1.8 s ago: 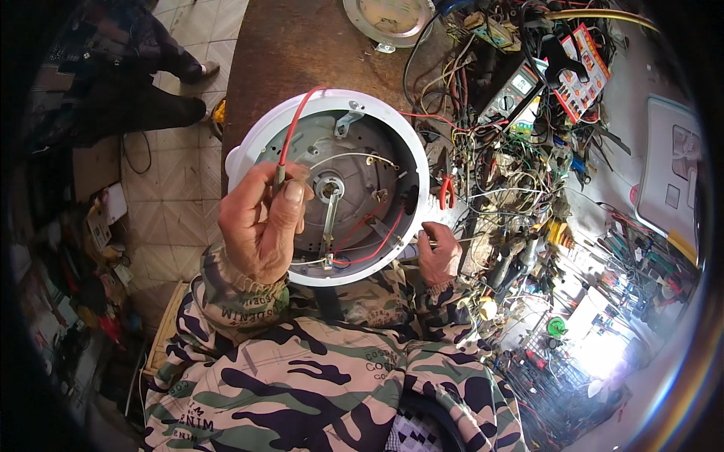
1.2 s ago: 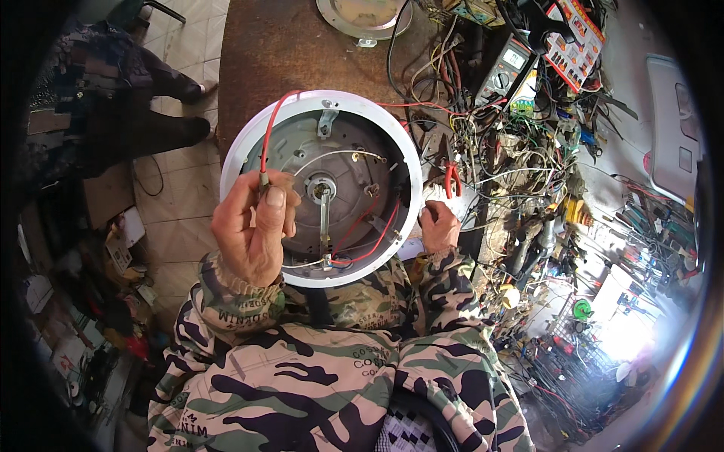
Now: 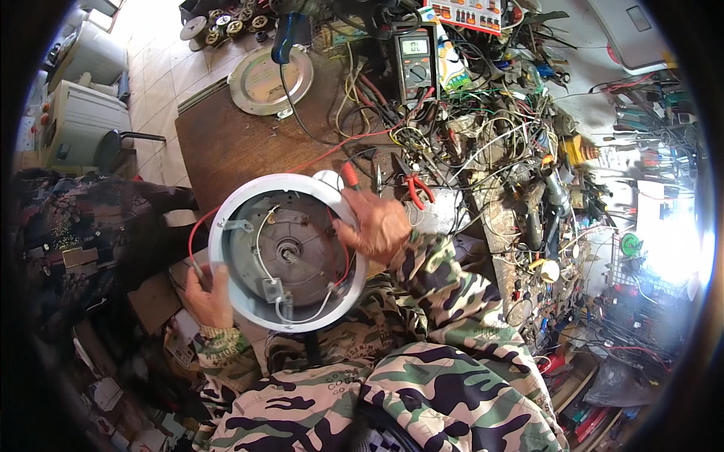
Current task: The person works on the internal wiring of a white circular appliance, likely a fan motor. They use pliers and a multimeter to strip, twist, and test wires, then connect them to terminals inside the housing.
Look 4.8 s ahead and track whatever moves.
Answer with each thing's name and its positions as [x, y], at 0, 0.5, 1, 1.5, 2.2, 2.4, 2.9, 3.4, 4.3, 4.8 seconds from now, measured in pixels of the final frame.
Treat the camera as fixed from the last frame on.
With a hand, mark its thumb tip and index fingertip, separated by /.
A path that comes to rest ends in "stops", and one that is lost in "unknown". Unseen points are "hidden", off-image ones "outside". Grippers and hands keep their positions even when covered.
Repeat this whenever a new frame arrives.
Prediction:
red multimeter test probe: [200, 275] [213, 285] [200, 215] [217, 201] [220, 222] [213, 222] stops
slim metal tweezers: hidden hidden hidden hidden [368, 291] [345, 298] [314, 307] [329, 297] [384, 264] [380, 258]
left hand: [220, 266]/[212, 267] [225, 280]/[224, 280] [205, 218]/[212, 211] [232, 197]/[238, 195] [227, 213]/[211, 204] [210, 228]/[208, 222] [275, 272]/[293, 289] [305, 261]/[324, 270] [334, 281]/[338, 265] [335, 278]/[340, 261]
right hand: [335, 225]/[343, 198] [414, 194]/[417, 192] [363, 209]/[380, 204] [407, 220]/[416, 220] [385, 324]/[386, 303] [361, 325]/[358, 305] [338, 335]/[335, 302] [351, 331]/[347, 302] [376, 249]/[383, 263] [371, 241]/[382, 254]

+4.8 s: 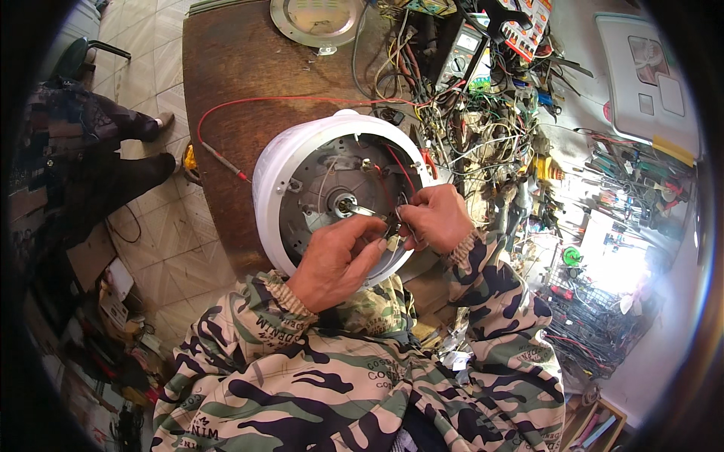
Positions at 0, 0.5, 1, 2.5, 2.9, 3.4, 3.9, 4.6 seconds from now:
slim metal tweezers: [407, 226] [401, 216] [399, 210] [396, 202] [398, 200] hidden hidden hidden
left hand: [379, 244]/[380, 226] [378, 236]/[378, 219] [387, 198]/[387, 189] [392, 201]/[391, 192] [399, 192]/[399, 181] [387, 186]/[391, 178] [381, 180]/[383, 168] [339, 163]/[326, 139]
right hand: [403, 209]/[407, 223] [396, 215]/[399, 222] [398, 205]/[400, 208] [392, 206]/[397, 204] [401, 197]/[402, 198] [390, 205]/[393, 188] [395, 204]/[395, 183] [394, 207]/[399, 185]

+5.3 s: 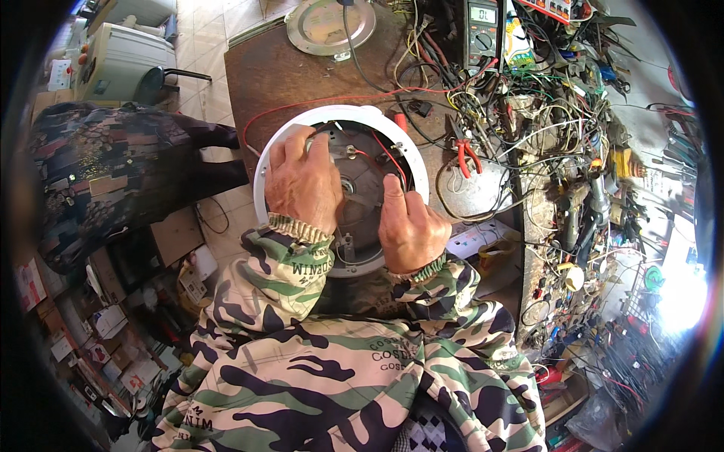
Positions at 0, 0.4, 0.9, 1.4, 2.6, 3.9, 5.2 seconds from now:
left hand: [328, 168]/[322, 130] [337, 161]/[312, 119] [350, 146]/[329, 117] [357, 135]/[343, 118] [349, 134]/[336, 119] [326, 164]/[322, 132] [322, 181]/[312, 142]
right hand: [393, 206]/[394, 173] [391, 206]/[391, 172] [392, 205]/[393, 171] [390, 205]/[392, 172] [394, 206]/[395, 173] [452, 150]/[456, 136] [369, 189]/[369, 170]

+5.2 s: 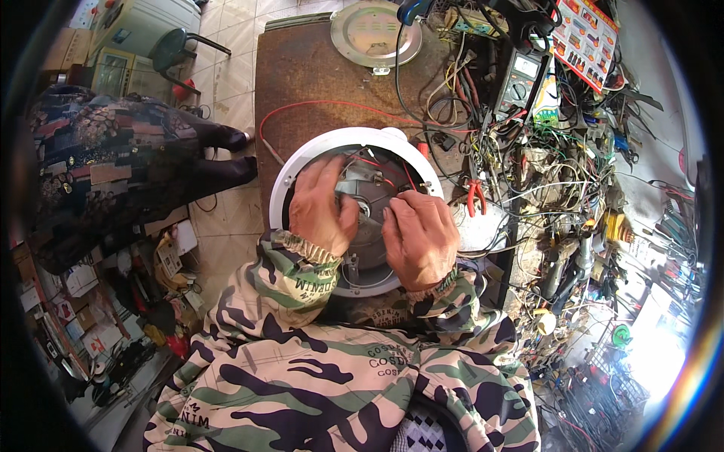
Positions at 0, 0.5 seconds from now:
right hand: [390, 217]/[395, 199] [365, 180]/[365, 168]

